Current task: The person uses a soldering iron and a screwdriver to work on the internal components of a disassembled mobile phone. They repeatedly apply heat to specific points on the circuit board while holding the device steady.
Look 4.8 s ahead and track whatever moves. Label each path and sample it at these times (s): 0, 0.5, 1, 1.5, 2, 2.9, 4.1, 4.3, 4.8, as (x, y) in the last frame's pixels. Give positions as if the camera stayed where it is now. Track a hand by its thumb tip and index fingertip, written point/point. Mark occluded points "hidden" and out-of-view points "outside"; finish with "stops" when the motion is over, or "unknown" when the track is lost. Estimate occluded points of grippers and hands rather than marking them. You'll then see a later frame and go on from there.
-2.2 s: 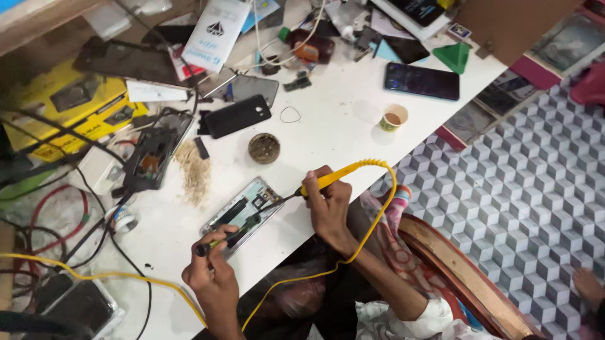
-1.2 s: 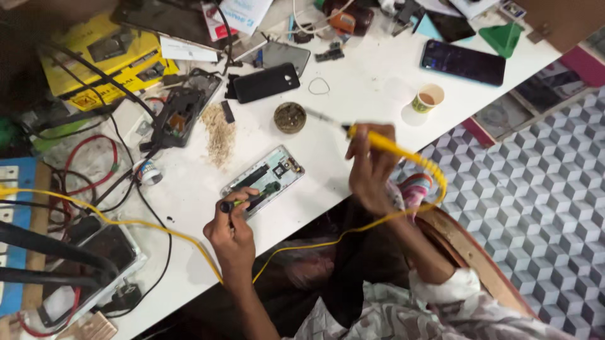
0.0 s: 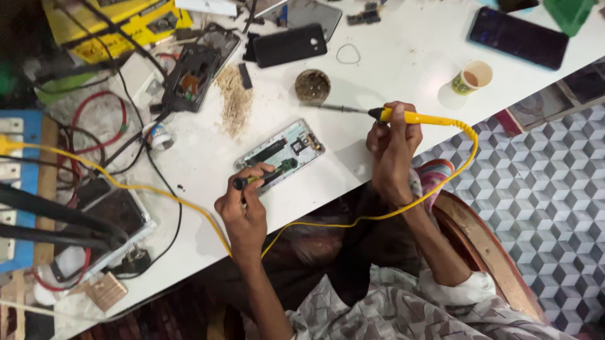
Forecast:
yellow soldering iron: (395, 115) (375, 134) (376, 129) (463, 139) (466, 145) (371, 131) (348, 128) (329, 140) (408, 148)
black and green screwdriver: (246, 181) (246, 181) (246, 177) (241, 173) (239, 169) (242, 176) (233, 171) stops
right hand: (396, 109)/(386, 111) (375, 120)/(366, 130) (373, 123)/(364, 134) (490, 131)/(466, 135) (481, 139)/(458, 136) (373, 119)/(360, 130) (326, 132)/(331, 139) (311, 150)/(311, 142) (398, 156)/(408, 144)

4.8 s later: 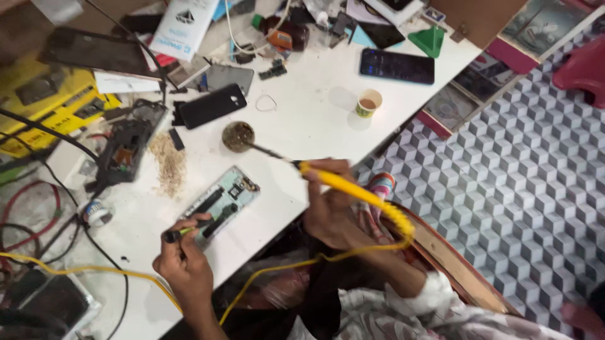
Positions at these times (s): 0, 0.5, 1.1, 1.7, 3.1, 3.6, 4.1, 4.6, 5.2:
yellow soldering iron: (321, 176) (528, 178) (308, 129) (292, 137) (307, 168) (316, 154) (300, 165) (301, 171) (294, 171)
right hand: (315, 185)/(320, 172) (547, 190)/(524, 157) (312, 122)/(306, 122) (283, 134)/(283, 134) (296, 169)/(298, 156) (310, 154)/(305, 148) (285, 164)/(289, 152) (284, 170)/(289, 159) (278, 173)/(284, 159)

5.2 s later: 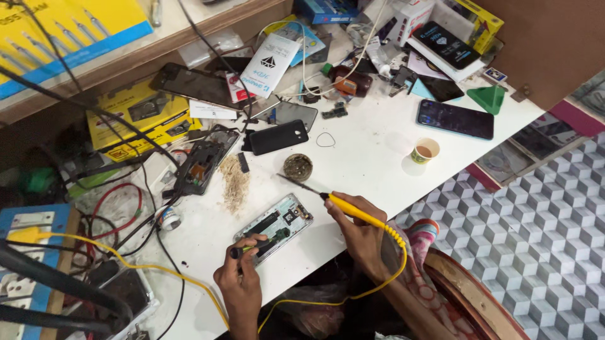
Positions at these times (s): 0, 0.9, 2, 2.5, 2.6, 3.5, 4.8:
yellow soldering iron: (344, 206) (358, 213) (356, 205) (351, 206) (350, 205) (348, 208) (311, 211)
right hand: (330, 205)/(335, 193) (346, 213)/(350, 203) (353, 196)/(351, 198) (348, 196)/(347, 201) (347, 196)/(346, 201) (344, 197)/(345, 203) (293, 208)/(302, 209)

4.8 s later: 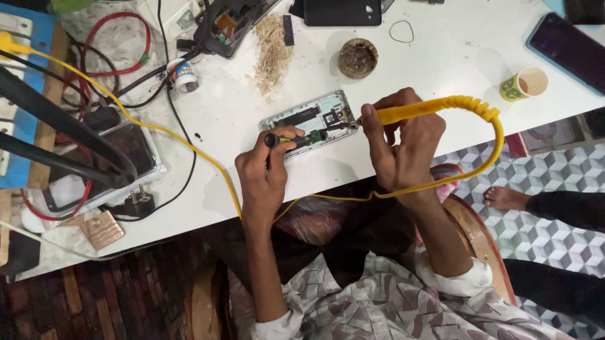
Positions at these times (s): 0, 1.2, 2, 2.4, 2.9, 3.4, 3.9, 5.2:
yellow soldering iron: (388, 116) (431, 84) (459, 88) (426, 121) (414, 127) stops
right hand: (364, 104)/(375, 109) (419, 79)/(430, 75) (461, 79)/(456, 79) (436, 104)/(426, 118) (424, 111)/(413, 121) (422, 110)/(412, 121) (419, 111)/(411, 120) (417, 112)/(409, 126)

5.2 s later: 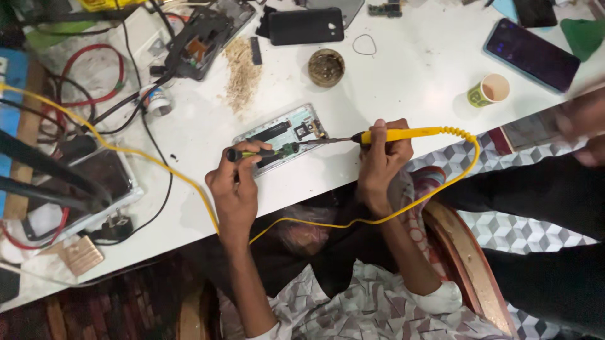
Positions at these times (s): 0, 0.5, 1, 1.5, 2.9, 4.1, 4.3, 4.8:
yellow soldering iron: (378, 137) (378, 139) (367, 141) (337, 143) (412, 107) (385, 137) (377, 134) (365, 132)
right hand: (381, 121)/(376, 136) (378, 128)/(374, 142) (358, 127)/(358, 130) (333, 137)/(331, 132) (415, 93)/(406, 103) (392, 120)/(385, 133) (382, 113)/(378, 127) (364, 113)/(365, 127)

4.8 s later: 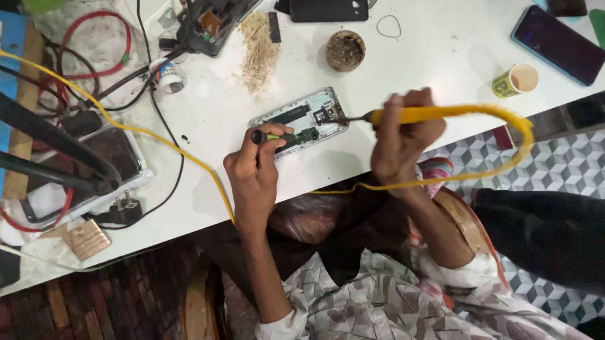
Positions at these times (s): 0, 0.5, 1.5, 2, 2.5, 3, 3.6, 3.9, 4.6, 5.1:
yellow soldering iron: (393, 116) (406, 124) (405, 127) (405, 128) (401, 131) (389, 122) (371, 107) (376, 109) (394, 109) (453, 56)
right hand: (395, 95)/(393, 110) (417, 109)/(408, 119) (416, 111)/(407, 120) (417, 114)/(407, 121) (412, 115)/(403, 127) (387, 101)/(391, 122) (349, 95)/(367, 120) (351, 100)/(363, 108) (380, 96)/(384, 103) (442, 49)/(453, 43)

